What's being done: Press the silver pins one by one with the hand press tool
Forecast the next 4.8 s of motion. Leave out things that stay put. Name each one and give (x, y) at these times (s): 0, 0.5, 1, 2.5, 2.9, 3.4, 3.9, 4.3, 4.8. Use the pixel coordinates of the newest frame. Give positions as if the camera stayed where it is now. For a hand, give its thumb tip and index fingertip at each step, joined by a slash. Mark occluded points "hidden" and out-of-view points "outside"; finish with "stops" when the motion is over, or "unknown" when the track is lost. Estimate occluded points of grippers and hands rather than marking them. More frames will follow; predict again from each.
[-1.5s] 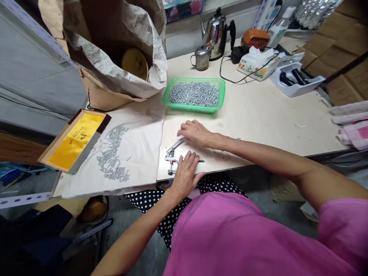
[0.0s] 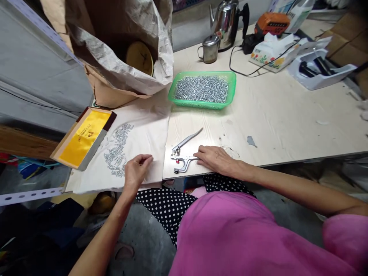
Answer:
silver hand press pliers: (186, 159) (187, 158) (188, 158) (188, 158) (195, 153) (195, 149) (185, 155) (183, 157) (188, 163)
left hand: (152, 158)/(151, 159) (180, 162)/(176, 166) (182, 167)/(177, 170) (179, 167)/(175, 173) (195, 160)/(197, 143) (197, 153)/(195, 147) (210, 167)/(209, 159) (206, 170)/(203, 157) (147, 186)/(144, 191)
right hand: (198, 161)/(199, 160) (204, 158)/(200, 160) (202, 157)/(200, 161) (199, 158)/(200, 150) (203, 162)/(200, 147) (201, 150)/(201, 147) (201, 140)/(201, 140) (197, 136)/(195, 134) (205, 167)/(200, 161)

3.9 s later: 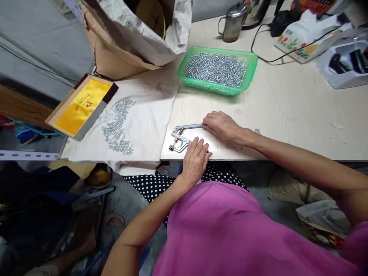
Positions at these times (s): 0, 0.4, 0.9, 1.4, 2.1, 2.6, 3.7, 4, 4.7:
left hand: (209, 154)/(209, 146) (204, 155)/(204, 142) (142, 165)/(139, 170) (138, 164)/(134, 166) (162, 169)/(162, 172) (119, 144)/(122, 144) (176, 136)/(173, 140) (181, 140)/(176, 146) (186, 150)/(180, 154)
right hand: (204, 126)/(204, 126) (200, 121)/(199, 119) (205, 153)/(200, 146) (209, 151)/(204, 144) (182, 142)/(178, 141) (165, 125)/(165, 127) (199, 140)/(199, 142) (200, 139)/(199, 143) (203, 141)/(202, 144)

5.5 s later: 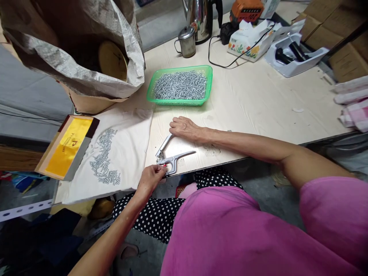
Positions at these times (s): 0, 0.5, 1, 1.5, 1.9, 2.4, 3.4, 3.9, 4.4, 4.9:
silver hand press pliers: (173, 158) (173, 158) (173, 159) (180, 152) (179, 151) (167, 159) (165, 162) (167, 156) (170, 154) (172, 153)
left hand: (170, 168)/(166, 173) (168, 168)/(167, 174) (167, 168)/(166, 175) (180, 158)/(179, 144) (178, 153)/(176, 149) (201, 170)/(195, 155) (110, 177)/(116, 178) (111, 173)/(115, 177) (120, 167)/(121, 166) (162, 158)/(160, 161)
right hand: (172, 131)/(175, 136) (181, 157)/(174, 137) (182, 156)/(177, 144) (187, 160)/(183, 144) (183, 151)/(184, 148) (175, 135)/(177, 135) (160, 164)/(162, 163) (158, 102)/(158, 103) (179, 161)/(179, 154) (185, 153)/(185, 156)

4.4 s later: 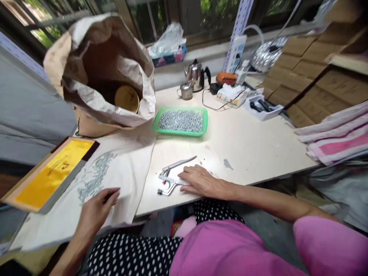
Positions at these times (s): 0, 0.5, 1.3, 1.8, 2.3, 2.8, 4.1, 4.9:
silver hand press pliers: (173, 181) (174, 180) (176, 181) (176, 181) (176, 184) (177, 183) (174, 186) (169, 190)
left hand: (118, 194)/(117, 193) (165, 185)/(161, 189) (172, 189)/(166, 193) (173, 193)/(166, 194) (173, 198)/(166, 201) (174, 188)/(170, 182) (126, 200)/(126, 196) (100, 191)/(103, 192)
right hand: (181, 189)/(181, 182) (186, 180)/(185, 184) (187, 177)/(186, 182) (187, 179)/(186, 182) (187, 188)/(178, 165) (186, 185)/(186, 174) (165, 198)/(170, 199) (176, 128)/(174, 121)

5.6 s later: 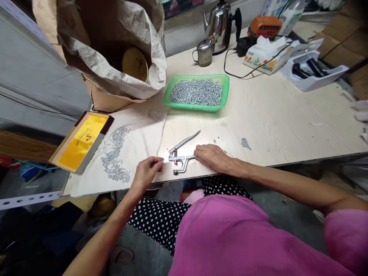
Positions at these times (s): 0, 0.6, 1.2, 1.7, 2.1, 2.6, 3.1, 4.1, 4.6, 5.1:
silver hand press pliers: (185, 158) (185, 159) (184, 159) (186, 161) (186, 160) (186, 160) (187, 161) (194, 155) (186, 151) (180, 162)
left hand: (163, 162)/(162, 161) (179, 165)/(174, 172) (183, 167)/(176, 171) (183, 171)/(177, 176) (184, 171)/(178, 177) (185, 170)/(179, 176) (185, 171)/(178, 177) (196, 163)/(194, 147) (189, 155)/(186, 146) (191, 195)/(185, 176)
right hand: (197, 156)/(198, 159) (199, 156)/(198, 162) (199, 156)/(199, 160) (193, 154)/(193, 151) (189, 135)/(189, 140) (190, 149)/(191, 143) (199, 166)/(190, 143) (200, 162)/(200, 150) (194, 154)/(192, 147) (175, 162)/(174, 162)

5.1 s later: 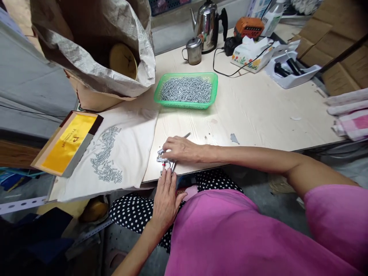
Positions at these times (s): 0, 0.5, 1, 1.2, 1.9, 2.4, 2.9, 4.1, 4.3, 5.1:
silver hand press pliers: (172, 159) (171, 158) (174, 151) (174, 151) (175, 148) (177, 149) (176, 149) (178, 157) stops
left hand: (184, 191)/(177, 173) (181, 192)/(178, 175) (185, 182)/(181, 166) (133, 163)/(136, 161) (112, 161)/(115, 161) (165, 154)/(164, 157) (172, 156)/(168, 160) (178, 170)/(170, 172) (178, 169)/(170, 172) (172, 161)/(168, 165)
right hand: (167, 159)/(166, 159) (154, 171)/(157, 171) (191, 75)/(192, 60) (183, 115)/(179, 102) (182, 151)/(181, 152) (185, 146)/(185, 151) (187, 147)/(185, 152) (181, 132)/(182, 137) (181, 139)/(182, 138) (189, 156)/(178, 142)

